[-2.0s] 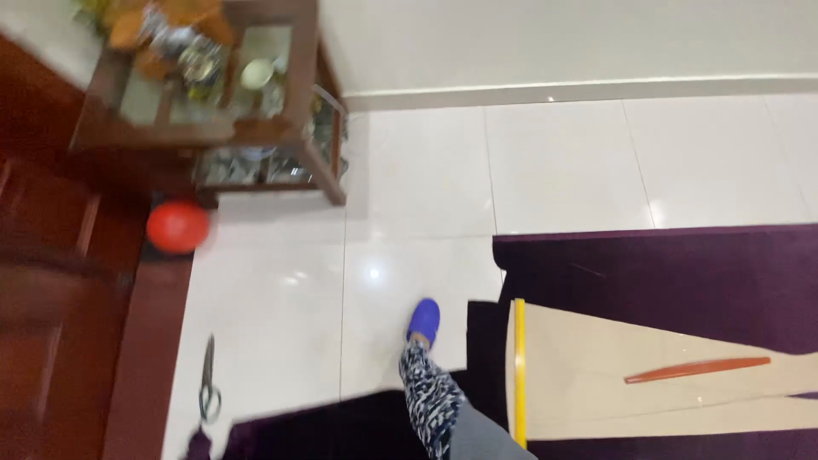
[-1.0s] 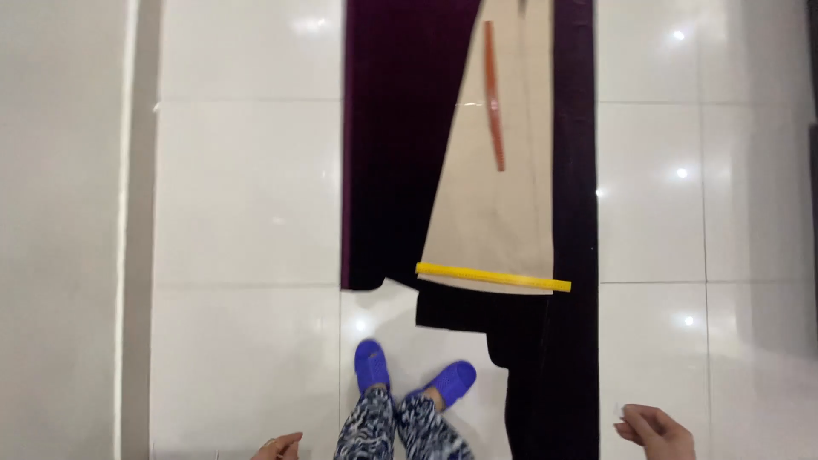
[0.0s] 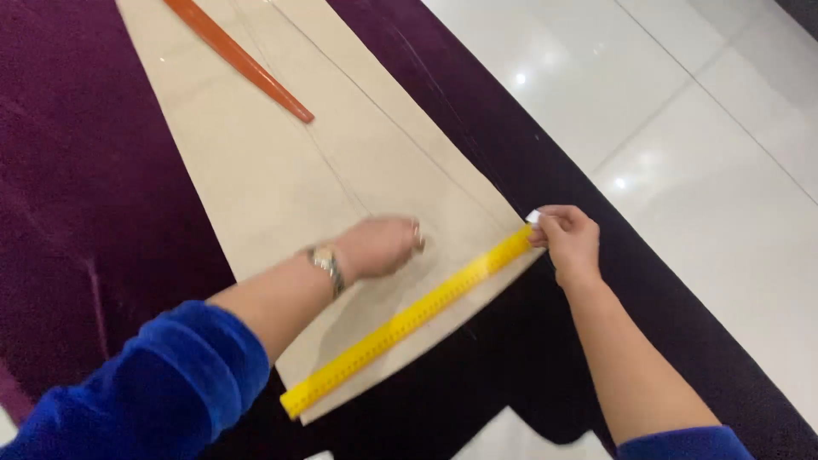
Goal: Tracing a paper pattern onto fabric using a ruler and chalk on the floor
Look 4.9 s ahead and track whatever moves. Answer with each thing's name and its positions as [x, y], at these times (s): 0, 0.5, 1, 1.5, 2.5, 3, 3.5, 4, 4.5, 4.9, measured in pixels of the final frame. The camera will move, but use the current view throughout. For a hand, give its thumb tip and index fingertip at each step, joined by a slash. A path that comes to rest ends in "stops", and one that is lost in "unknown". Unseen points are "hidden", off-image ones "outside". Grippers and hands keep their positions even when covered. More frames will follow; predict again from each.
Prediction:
yellow straight ruler: [417, 316] [444, 280] [440, 292] [445, 279] [444, 277] [443, 275] [444, 275] [435, 284] stops
white tailor's chalk: [533, 217] [490, 281] [479, 310] [471, 311] [458, 311] [452, 317] [439, 326] [435, 340] [429, 335] [421, 341]
left hand: [409, 255]/[413, 253] [435, 302]/[436, 295] [434, 306]/[441, 296] [440, 315]/[454, 302] [434, 322]/[459, 301] [429, 324]/[458, 298] [425, 327]/[457, 299] [416, 322]/[440, 303] [394, 343]/[428, 325] [396, 345]/[422, 325]
right hand: [543, 219]/[543, 211] [496, 284]/[499, 277] [484, 312]/[488, 305] [476, 314]/[478, 308] [462, 315]/[466, 309] [457, 319]/[461, 313] [444, 330]/[448, 323] [441, 343]/[444, 337] [433, 340]/[438, 333] [427, 343]/[429, 337]

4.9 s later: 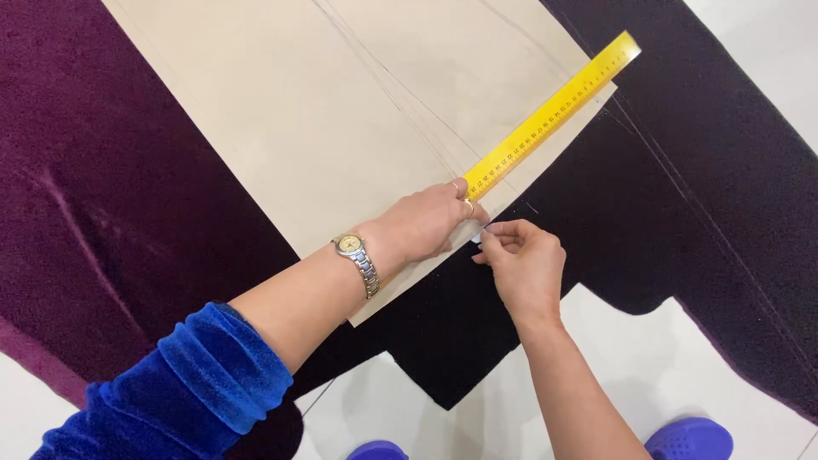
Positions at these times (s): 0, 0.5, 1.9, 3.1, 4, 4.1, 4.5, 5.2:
white tailor's chalk: [478, 238] [452, 270] [413, 299] [376, 319] [379, 319] [372, 322] [360, 330] [330, 368]
left hand: [447, 247]/[475, 221] [445, 244]/[473, 222] [407, 278]/[440, 253] [372, 302]/[416, 274] [356, 309]/[419, 273] [358, 306]/[419, 273] [360, 301]/[419, 275] [366, 295]/[428, 275]
right hand: [486, 239]/[487, 233] [461, 269]/[463, 262] [423, 299]/[420, 295] [381, 321]/[382, 316] [383, 320]/[387, 314] [376, 322]/[379, 319] [365, 331]/[365, 326] [336, 365]/[336, 368]

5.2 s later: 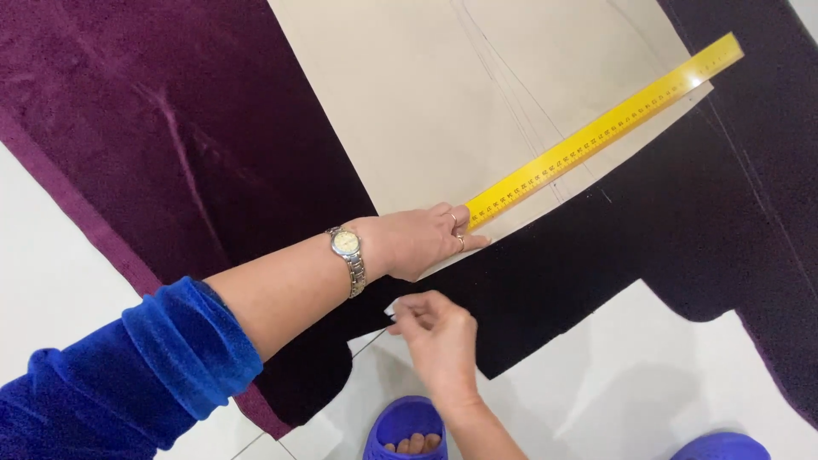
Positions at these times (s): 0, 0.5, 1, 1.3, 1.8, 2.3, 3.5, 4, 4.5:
yellow straight ruler: [562, 155] [563, 154] [564, 155] [564, 154] [565, 154] [565, 155] [551, 159] [555, 160] [548, 164]
white tailor's chalk: [391, 309] [439, 277] [433, 277] [460, 268] [448, 271] [432, 278] [567, 254] [756, 208] outside
left hand: [428, 251]/[490, 241] [437, 257]/[488, 241] [428, 257]/[485, 238] [419, 259]/[453, 252] [423, 262]/[447, 248] [427, 263]/[446, 249] [464, 231]/[463, 211] [454, 224]/[471, 188] [475, 211]/[473, 209]
right hand: [398, 307]/[396, 310] [445, 274]/[444, 280] [439, 276]/[439, 275] [469, 268]/[470, 265] [456, 267]/[456, 267] [437, 275]/[435, 277] [578, 258]/[574, 247] [779, 208]/[780, 203] outside

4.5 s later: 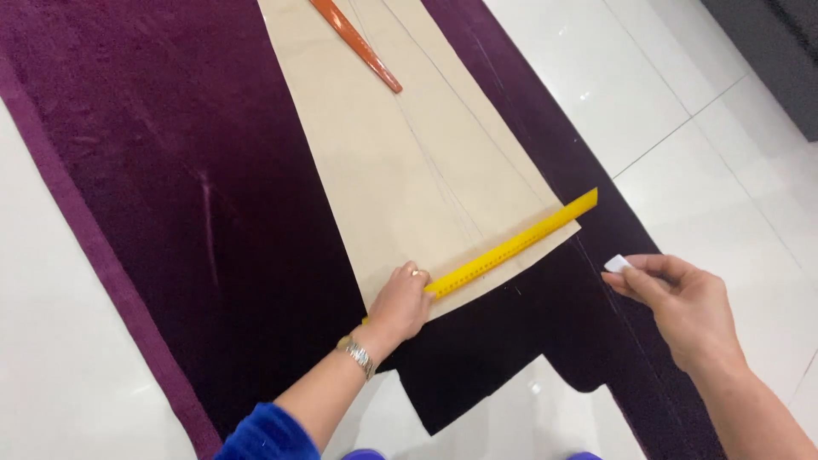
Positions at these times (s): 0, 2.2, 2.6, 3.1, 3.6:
yellow straight ruler: [482, 263] [486, 210] [359, 236] [323, 146] [371, 109]
white tailor's chalk: [616, 264] [567, 264] [445, 287] [461, 254] [492, 273]
left hand: [431, 291]/[428, 290] [295, 61]/[307, 50] [267, 57]/[269, 54] outside outside
right hand: [626, 268]/[625, 265] [575, 270]/[582, 272] [451, 293]/[449, 290] [470, 262]/[467, 265] [496, 278]/[491, 286]

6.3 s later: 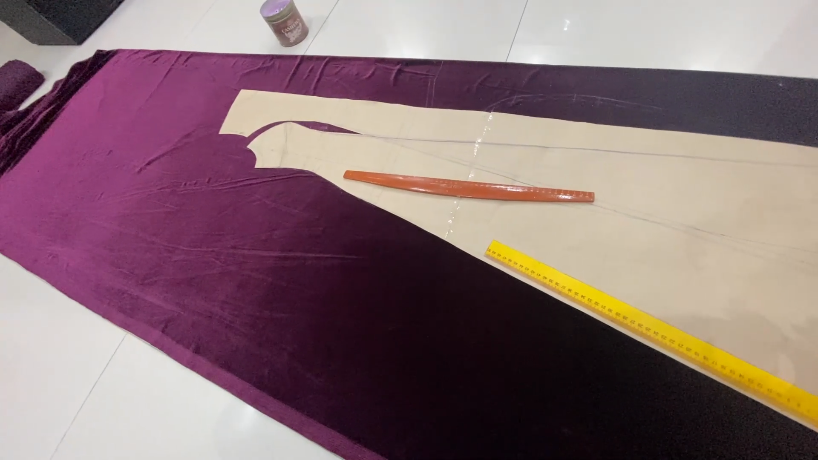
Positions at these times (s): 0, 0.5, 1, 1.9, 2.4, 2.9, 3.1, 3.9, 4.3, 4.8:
yellow straight ruler: [654, 331] [654, 331] [654, 331] [601, 303] [594, 306] [579, 307] [584, 309] stops
left hand: [491, 438]/[492, 443] [453, 454]/[454, 459] unknown

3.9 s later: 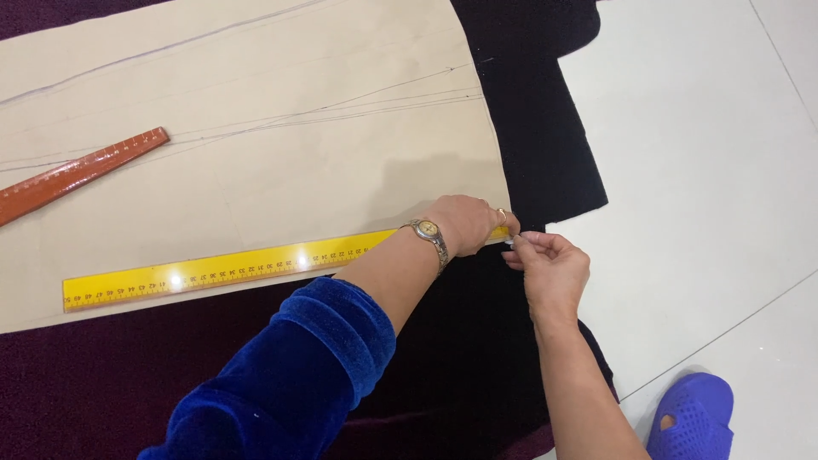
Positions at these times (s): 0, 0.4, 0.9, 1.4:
white tailor's chalk: [510, 240] [512, 243] [502, 247] [486, 249]
right hand: [515, 240]/[519, 237] [519, 243]/[523, 239] [509, 244]/[512, 242] [490, 246]/[493, 243]

